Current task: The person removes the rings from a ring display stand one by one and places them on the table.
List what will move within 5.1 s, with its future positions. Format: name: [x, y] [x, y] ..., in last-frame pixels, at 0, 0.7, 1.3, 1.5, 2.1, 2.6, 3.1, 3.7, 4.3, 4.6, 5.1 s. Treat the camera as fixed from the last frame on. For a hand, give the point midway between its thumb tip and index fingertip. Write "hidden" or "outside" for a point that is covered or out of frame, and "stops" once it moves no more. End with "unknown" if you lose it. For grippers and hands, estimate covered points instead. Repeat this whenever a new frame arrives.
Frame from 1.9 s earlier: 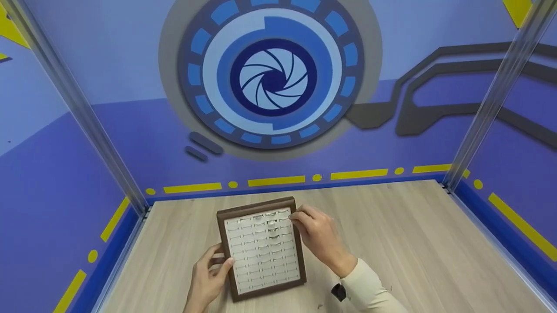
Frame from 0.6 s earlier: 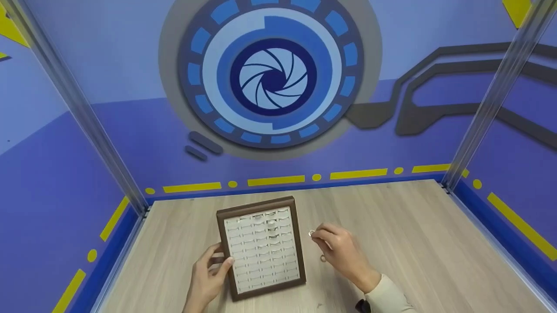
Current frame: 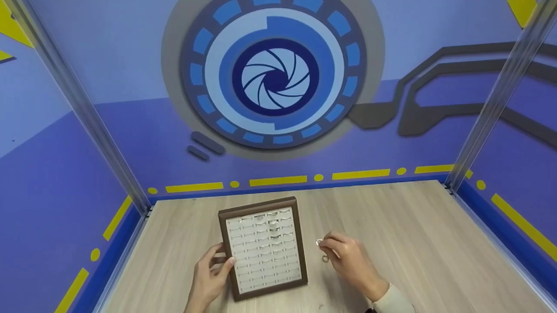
shiny silver ring: [319, 242] [325, 252] [323, 255] [324, 256] [327, 266] [326, 268] [326, 269] [326, 270] [326, 270] hidden hidden
right hand: [323, 250] [328, 260] [328, 262] [329, 263] [331, 270] [331, 273] [329, 273] [329, 265] [307, 244] [294, 241] [281, 239]

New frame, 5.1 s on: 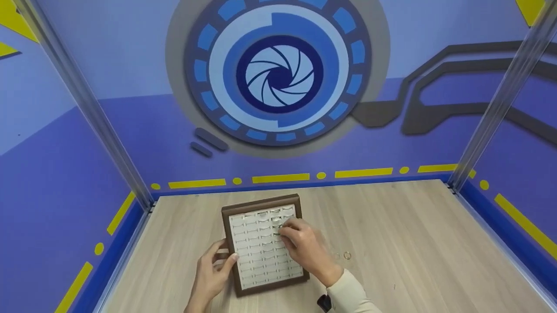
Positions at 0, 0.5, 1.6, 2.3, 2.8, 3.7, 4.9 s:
thin metal ring: [278, 233] [276, 233] [278, 233] [279, 236] [285, 238] [306, 248] [335, 260]
right hand: [283, 236] [281, 236] [282, 238] [284, 240] [290, 243] [309, 253] [337, 263]

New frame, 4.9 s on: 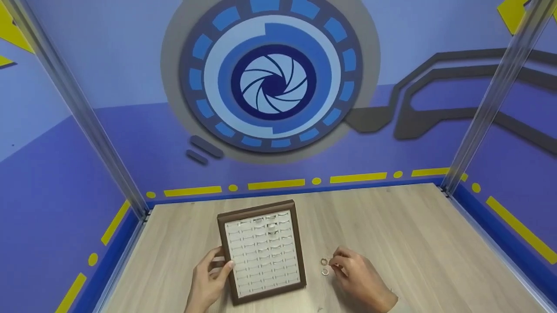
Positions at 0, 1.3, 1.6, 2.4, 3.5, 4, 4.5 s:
right hand: [333, 269] [337, 276] [337, 276] [336, 272] [309, 250] [297, 242] [283, 240]

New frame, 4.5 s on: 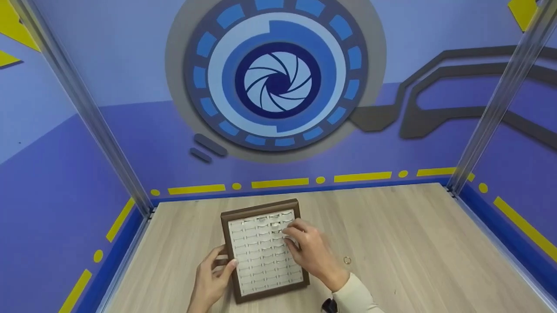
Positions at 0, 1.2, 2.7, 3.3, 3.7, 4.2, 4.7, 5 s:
gold ring: [276, 231] [275, 231] [281, 234] [289, 240] [297, 244] [314, 256] [327, 262] [334, 264]
right hand: [287, 239] [279, 235] [284, 240] [292, 245] [302, 250] [316, 258] [329, 265] [337, 268]

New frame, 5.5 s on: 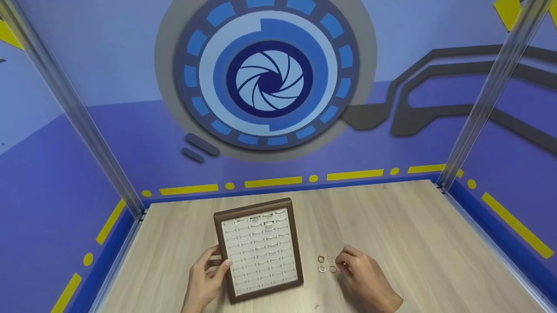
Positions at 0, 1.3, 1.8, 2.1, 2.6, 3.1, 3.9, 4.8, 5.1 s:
right hand: [340, 268] [344, 272] [344, 272] [345, 272] [345, 270] [342, 265] [322, 249] [291, 234] [284, 231]

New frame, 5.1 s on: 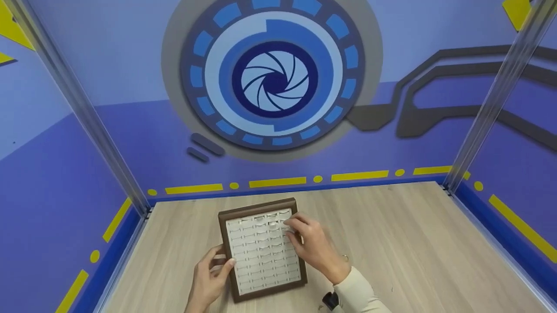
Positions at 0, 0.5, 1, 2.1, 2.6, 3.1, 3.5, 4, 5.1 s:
wide silver ring: [272, 223] [272, 223] [272, 224] [273, 224] [273, 226] [280, 230] [284, 234] [288, 242] [303, 252]
right hand: [288, 231] [277, 229] [274, 227] [276, 229] [278, 231] [284, 236] [288, 240] [293, 249] [308, 259]

